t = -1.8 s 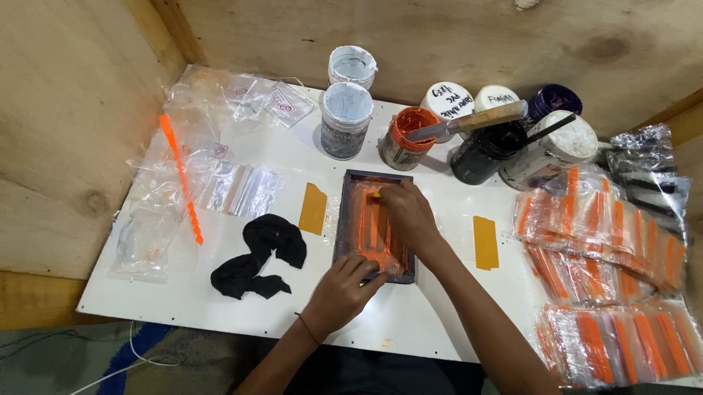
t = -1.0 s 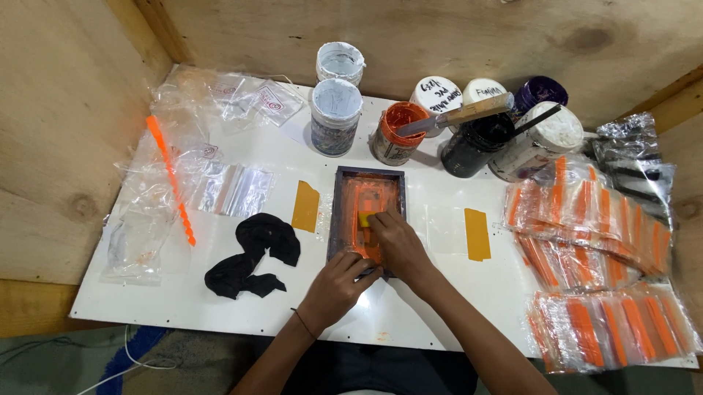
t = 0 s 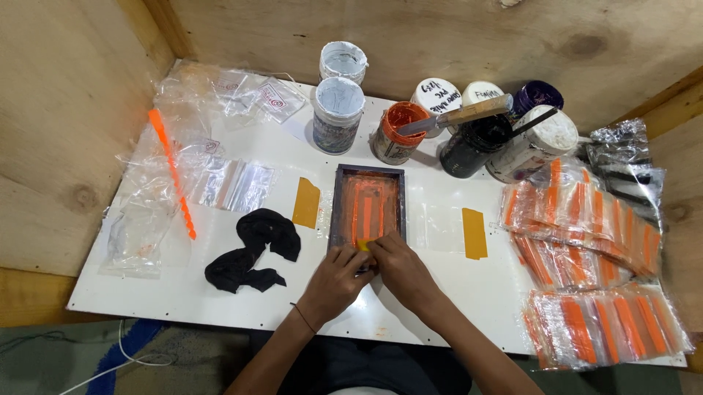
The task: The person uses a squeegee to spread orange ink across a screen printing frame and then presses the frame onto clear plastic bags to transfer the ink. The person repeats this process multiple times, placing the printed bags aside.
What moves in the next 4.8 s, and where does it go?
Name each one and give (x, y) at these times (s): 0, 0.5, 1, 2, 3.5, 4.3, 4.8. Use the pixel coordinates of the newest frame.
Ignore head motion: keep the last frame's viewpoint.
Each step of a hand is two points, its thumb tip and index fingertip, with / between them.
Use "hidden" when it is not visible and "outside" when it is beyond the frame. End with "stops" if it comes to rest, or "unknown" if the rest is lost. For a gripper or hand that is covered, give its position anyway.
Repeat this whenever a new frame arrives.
dark screen printing frame with orange ink: (368, 218) (368, 218) (368, 218) (368, 217) (370, 215) (379, 215) (430, 215)
small yellow squeegee: (365, 246) (374, 189) (367, 178) (404, 177) stops
left hand: (376, 270)/(375, 272) (376, 270)/(373, 272) (376, 265)/(380, 262) (325, 219)/(330, 202) stops
right hand: (375, 253)/(368, 255) (382, 192)/(371, 190) (376, 186)/(366, 169) (396, 210)/(404, 198) (400, 211)/(405, 197) (408, 210)/(413, 196) (457, 215)/(461, 203)

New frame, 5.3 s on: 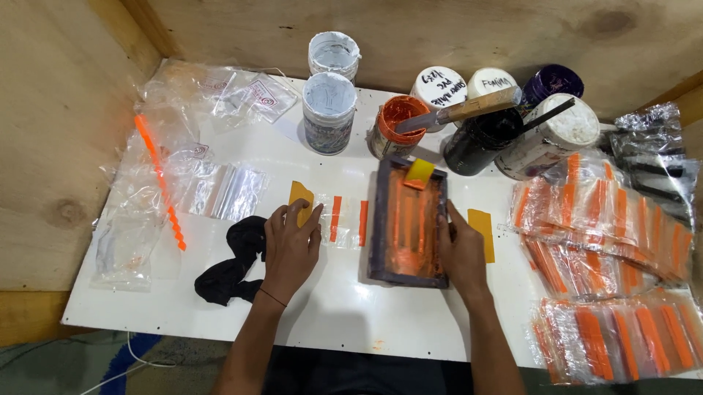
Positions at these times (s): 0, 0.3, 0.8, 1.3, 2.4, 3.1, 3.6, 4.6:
dark screen printing frame with orange ink: (410, 222) (395, 223) stops
small yellow squeegee: (418, 173) (418, 173) (418, 173) (418, 173) (418, 173) (418, 173) (418, 173) (414, 187)
left hand: (316, 228)/(323, 209) (316, 226)/(322, 208) (316, 227)/(323, 208) (316, 227)/(322, 206) (316, 227)/(323, 207) (317, 225)/(323, 206) (366, 242)/(371, 238) (398, 284)/(400, 278)
right hand: (442, 219)/(448, 202) (427, 219)/(433, 204) (425, 221)/(432, 205) (425, 220)/(432, 205) (426, 221)/(432, 205) (424, 219)/(435, 208) (430, 198)/(427, 187) (408, 188)/(398, 184)

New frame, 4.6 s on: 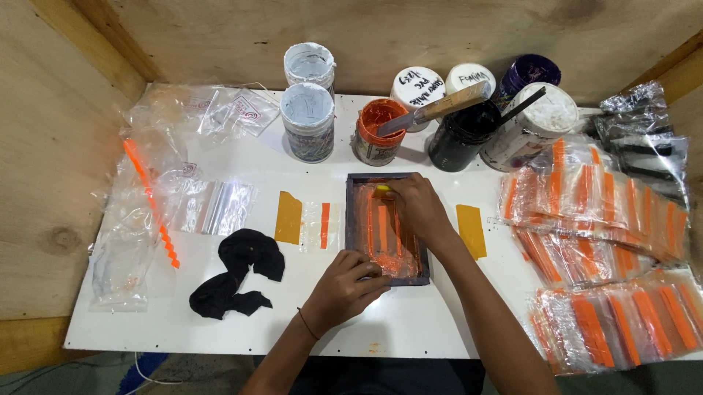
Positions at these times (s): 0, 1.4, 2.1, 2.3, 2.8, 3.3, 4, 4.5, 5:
small yellow squeegee: (383, 190) (381, 232) (388, 194) (384, 186) (380, 207) (380, 233) (385, 233) (373, 191) (377, 223)
right hand: (393, 190)/(384, 186) (386, 239)/(381, 235) (395, 194)/(387, 190) (393, 185)/(385, 183) (393, 209)/(382, 206) (389, 240)/(381, 235) (399, 237)/(385, 231) (384, 188)/(372, 189) (388, 227)/(376, 223)

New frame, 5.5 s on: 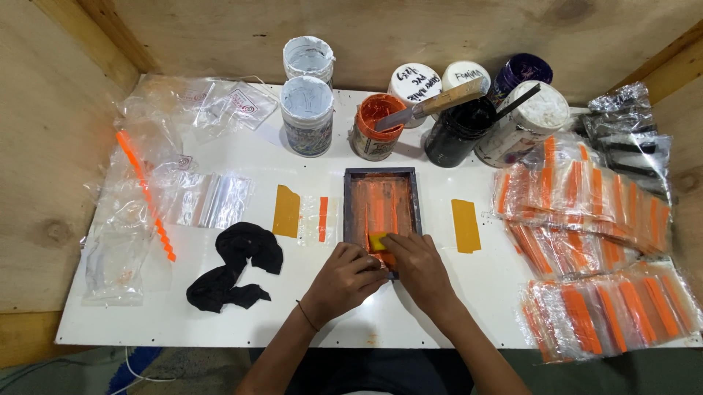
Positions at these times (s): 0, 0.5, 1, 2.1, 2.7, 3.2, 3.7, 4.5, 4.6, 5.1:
small yellow squeegee: (378, 241) (388, 192) (382, 188) (378, 245) (380, 182) (378, 191) (376, 225) (382, 244) (384, 226) (379, 183)
right hand: (391, 252)/(378, 242) (403, 195)/(388, 188) (392, 188)/(383, 187) (392, 253)/(380, 244) (387, 181)/(375, 177) (391, 190)/(379, 187) (389, 227)/(377, 222) (396, 249)/(383, 241) (396, 230)/(383, 222) (390, 182)/(379, 180)

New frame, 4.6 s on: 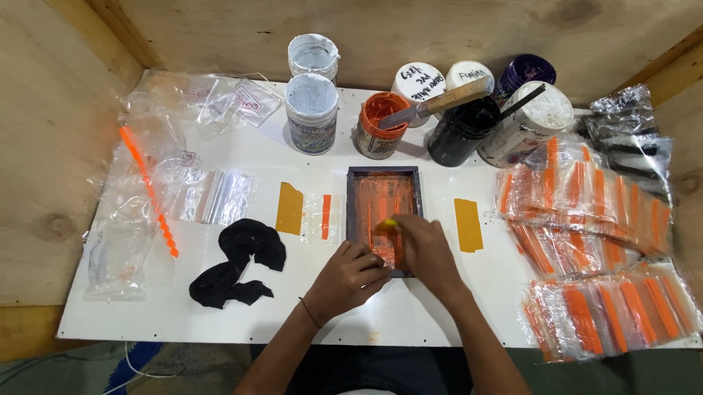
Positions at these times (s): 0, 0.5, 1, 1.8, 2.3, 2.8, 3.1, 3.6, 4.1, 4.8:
small yellow squeegee: (388, 225) (380, 178) (385, 213) (388, 243) (385, 173) (405, 166) stops
left hand: (389, 276)/(389, 275) (390, 276)/(391, 273) (390, 276)/(390, 274) (391, 276)/(389, 274) (391, 276)/(391, 273) (381, 264)/(379, 265) (308, 211)/(318, 199) (308, 218)/(315, 206) stops
right hand: (400, 229)/(387, 221) (394, 181)/(383, 179) (396, 214)/(384, 211) (401, 244)/(386, 238) (398, 175)/(386, 173) (427, 202)/(423, 173) (412, 211)/(418, 187) stops

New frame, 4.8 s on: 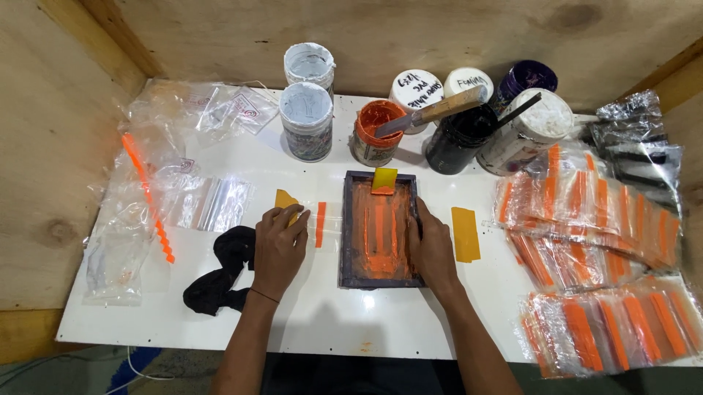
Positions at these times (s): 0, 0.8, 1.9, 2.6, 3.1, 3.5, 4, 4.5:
dark screen printing frame with orange ink: (380, 229) (382, 230) (402, 225) (404, 243) (378, 313) (400, 280) (416, 234) (417, 225)
right hand: (408, 218)/(414, 195) (408, 218)/(413, 196) (432, 214)/(437, 194) (437, 236)/(442, 214) (414, 300)/(422, 271) (425, 266)/(432, 237) (449, 223)/(453, 201) (448, 213)/(452, 193)

